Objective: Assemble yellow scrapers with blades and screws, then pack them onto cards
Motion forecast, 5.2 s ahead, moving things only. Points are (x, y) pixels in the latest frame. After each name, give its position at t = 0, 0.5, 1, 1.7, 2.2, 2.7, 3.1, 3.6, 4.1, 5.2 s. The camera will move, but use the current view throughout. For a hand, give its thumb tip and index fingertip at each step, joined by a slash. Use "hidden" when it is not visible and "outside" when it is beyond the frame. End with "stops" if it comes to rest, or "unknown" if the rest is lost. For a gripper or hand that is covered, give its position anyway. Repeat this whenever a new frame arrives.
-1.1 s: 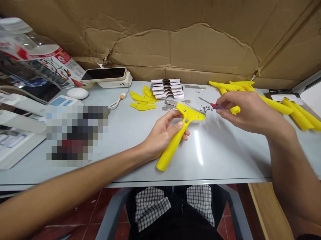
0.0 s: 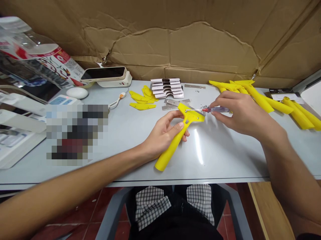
small clear-handled screwdriver: (208, 110) (209, 110) (208, 110) (200, 101) (195, 89) (197, 94) (198, 95) (201, 100) (198, 96) (199, 97)
right hand: (214, 113)/(208, 112) (215, 112)/(209, 111) (215, 112)/(207, 112) (204, 97)/(197, 96) (202, 89)/(191, 80) (197, 85)/(204, 92) (200, 90)/(193, 89) (199, 85)/(215, 95) (201, 96)/(201, 102) (203, 99)/(206, 96)

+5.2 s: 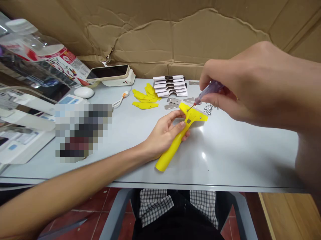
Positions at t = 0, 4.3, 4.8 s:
right hand: (208, 98)/(211, 94) (210, 99)/(221, 98) unknown

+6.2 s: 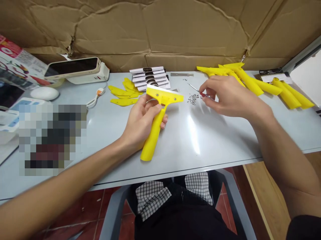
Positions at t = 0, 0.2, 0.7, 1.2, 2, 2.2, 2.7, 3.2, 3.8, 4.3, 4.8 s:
yellow scraper with blade: (159, 120) (160, 118) (159, 121) (162, 120) (171, 124) (175, 122) (171, 113) (178, 111) (178, 112) (193, 88) (203, 78)
small clear-handled screwdriver: (203, 95) (207, 94) (205, 99) (207, 100) (205, 100) (206, 101) (210, 107) stops
black and white packaging card: (147, 69) (147, 69) (147, 69) (147, 69) (147, 69) (147, 69) (147, 69) (147, 69) (145, 65) (143, 56) (176, 121)
left hand: (165, 105)/(163, 100) (166, 103)/(165, 100) (165, 104)/(166, 99) (165, 103)/(165, 99) (171, 110)/(163, 96) (171, 108)/(159, 96) (163, 100)/(150, 87) (129, 71)/(125, 67) (136, 69)/(128, 62) (140, 62)/(129, 68) (163, 118)/(156, 125)
right hand: (204, 97)/(199, 97) (209, 97)/(206, 96) (208, 99)/(209, 101) (208, 99)/(209, 100) (204, 102)/(207, 98) (200, 96)/(204, 94) (171, 135)/(181, 133) (173, 130)/(178, 117) (174, 129)/(178, 116) (184, 103)/(191, 94) (201, 87)/(200, 84)

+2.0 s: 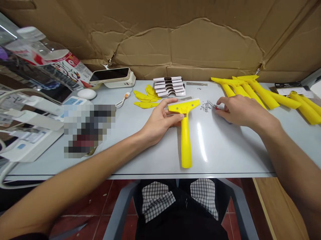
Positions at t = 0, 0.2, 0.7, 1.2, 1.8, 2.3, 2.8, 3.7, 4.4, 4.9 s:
yellow scraper with blade: (185, 128) (188, 126) (186, 118) (193, 117) (193, 117) (208, 97) (218, 88) (219, 90) (209, 102) (206, 98)
small clear-handled screwdriver: (218, 109) (219, 110) (223, 114) stops
black and white packaging card: (168, 79) (168, 79) (168, 79) (168, 79) (166, 76) (170, 69) (190, 125) (198, 118) (195, 131) (191, 127)
left hand: (187, 115)/(179, 102) (186, 114)/(176, 102) (180, 106)/(169, 94) (154, 80)/(150, 77) (158, 79)/(152, 72) (167, 74)/(156, 78) (179, 122)/(173, 128) (191, 122)/(190, 120) (194, 135)/(188, 124) (194, 131)/(186, 119)
right hand: (216, 110)/(219, 107) (213, 105)/(216, 103) (185, 138)/(194, 137) (187, 133)/(191, 122) (188, 132)/(191, 121) (200, 110)/(206, 102) (216, 97)/(215, 94) (205, 104)/(211, 96) (192, 117)/(198, 115) (217, 87)/(220, 89)

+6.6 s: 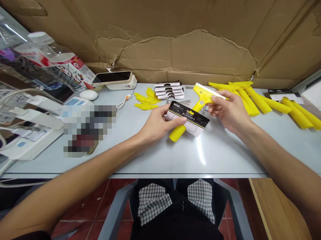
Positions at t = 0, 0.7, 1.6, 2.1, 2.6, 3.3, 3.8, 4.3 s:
yellow scraper with blade: (195, 111) (180, 132) (183, 125) (186, 129) (188, 134) (185, 132) stops
black and white packaging card: (187, 118) (184, 117) (178, 104) (178, 106) (188, 114) (184, 112) stops
left hand: (189, 120)/(185, 113) (187, 118)/(179, 99) (181, 106)/(166, 97) (179, 109)/(175, 100) (184, 115)/(184, 114) (173, 123)/(176, 113) (165, 141)/(166, 122) (167, 141)/(166, 121)
right hand: (209, 96)/(214, 96) (195, 113)/(201, 105) (180, 139)/(187, 114) (187, 140)/(181, 112) (186, 137)/(186, 131) (187, 132)/(188, 116) (197, 140)/(198, 121) (195, 140)/(198, 121)

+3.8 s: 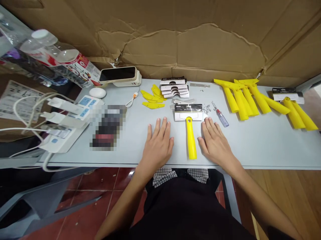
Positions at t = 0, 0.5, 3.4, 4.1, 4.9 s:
yellow scraper with blade: (190, 131) (190, 131) (293, 114) (294, 108) (293, 115)
black and white packaging card: (188, 112) (188, 112) (287, 95) (287, 96) (289, 97)
right hand: (200, 137)/(202, 120) (198, 138)/(202, 120) (290, 105)/(285, 100) (283, 103)/(289, 96) (226, 125)/(224, 120)

